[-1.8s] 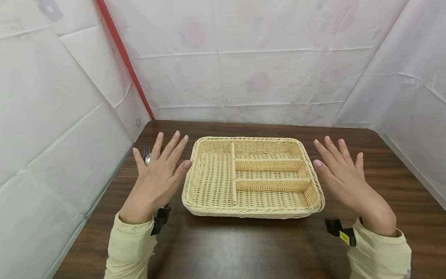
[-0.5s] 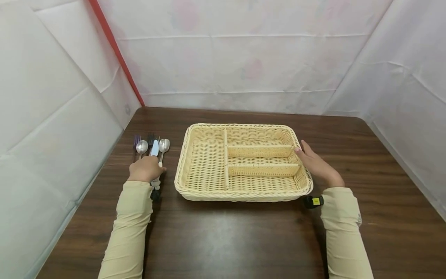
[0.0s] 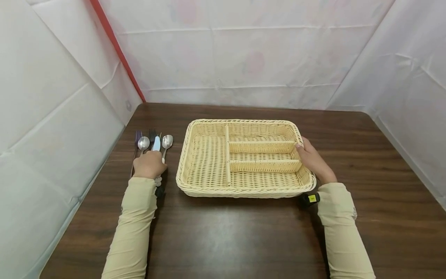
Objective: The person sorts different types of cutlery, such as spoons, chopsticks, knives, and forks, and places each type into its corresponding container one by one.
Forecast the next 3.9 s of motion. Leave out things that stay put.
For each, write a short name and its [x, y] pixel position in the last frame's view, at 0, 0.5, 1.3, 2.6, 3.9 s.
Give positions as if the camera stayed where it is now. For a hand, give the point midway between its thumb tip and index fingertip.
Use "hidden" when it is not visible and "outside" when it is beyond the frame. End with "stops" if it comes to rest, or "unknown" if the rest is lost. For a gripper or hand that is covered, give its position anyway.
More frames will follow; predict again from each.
spoon with pink and white handle: [163, 157] [166, 152] [201, 140] [275, 172] [278, 176]
left hand: [155, 167] [153, 162] [182, 150] [252, 175] [259, 176]

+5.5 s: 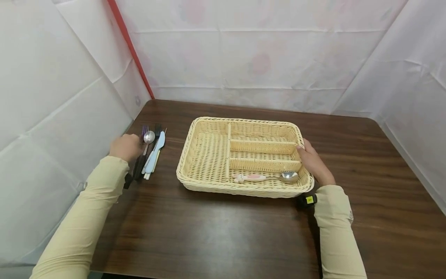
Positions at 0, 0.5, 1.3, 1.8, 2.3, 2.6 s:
purple metal fork: [140, 147] [140, 146] [134, 145] [152, 146] [195, 139] [201, 142]
left hand: [132, 148] [131, 151] [127, 152] [150, 140] [187, 142] [192, 147]

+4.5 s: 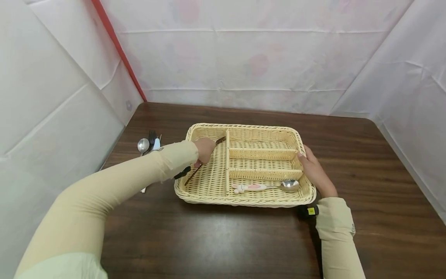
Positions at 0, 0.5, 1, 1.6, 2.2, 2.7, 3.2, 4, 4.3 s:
light blue plastic knife: [156, 146] [156, 146] [156, 146] [156, 146] [156, 146] [143, 164] [147, 164] [165, 138] [189, 132]
left hand: [201, 158] [202, 163] [199, 170] [184, 143] [139, 166] [143, 167] [146, 168] [157, 145] [175, 139]

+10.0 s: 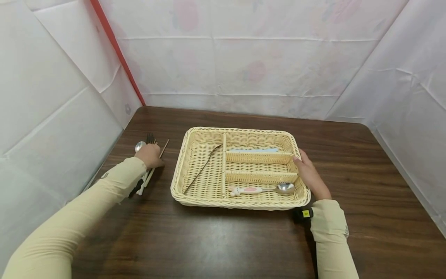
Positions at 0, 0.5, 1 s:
metal chopstick with white handle: [155, 165] [159, 153] [171, 137]
left hand: [152, 163] [152, 154] [162, 137]

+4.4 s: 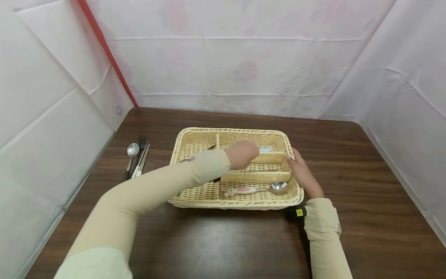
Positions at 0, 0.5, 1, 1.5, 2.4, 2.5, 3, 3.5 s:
cream white chopstick: hidden hidden [139, 170] [139, 170] [138, 171] [138, 169] [145, 149] [182, 142]
left hand: [242, 159] [146, 144] [134, 158] [131, 160] [136, 164] [136, 163] [142, 148] [178, 141]

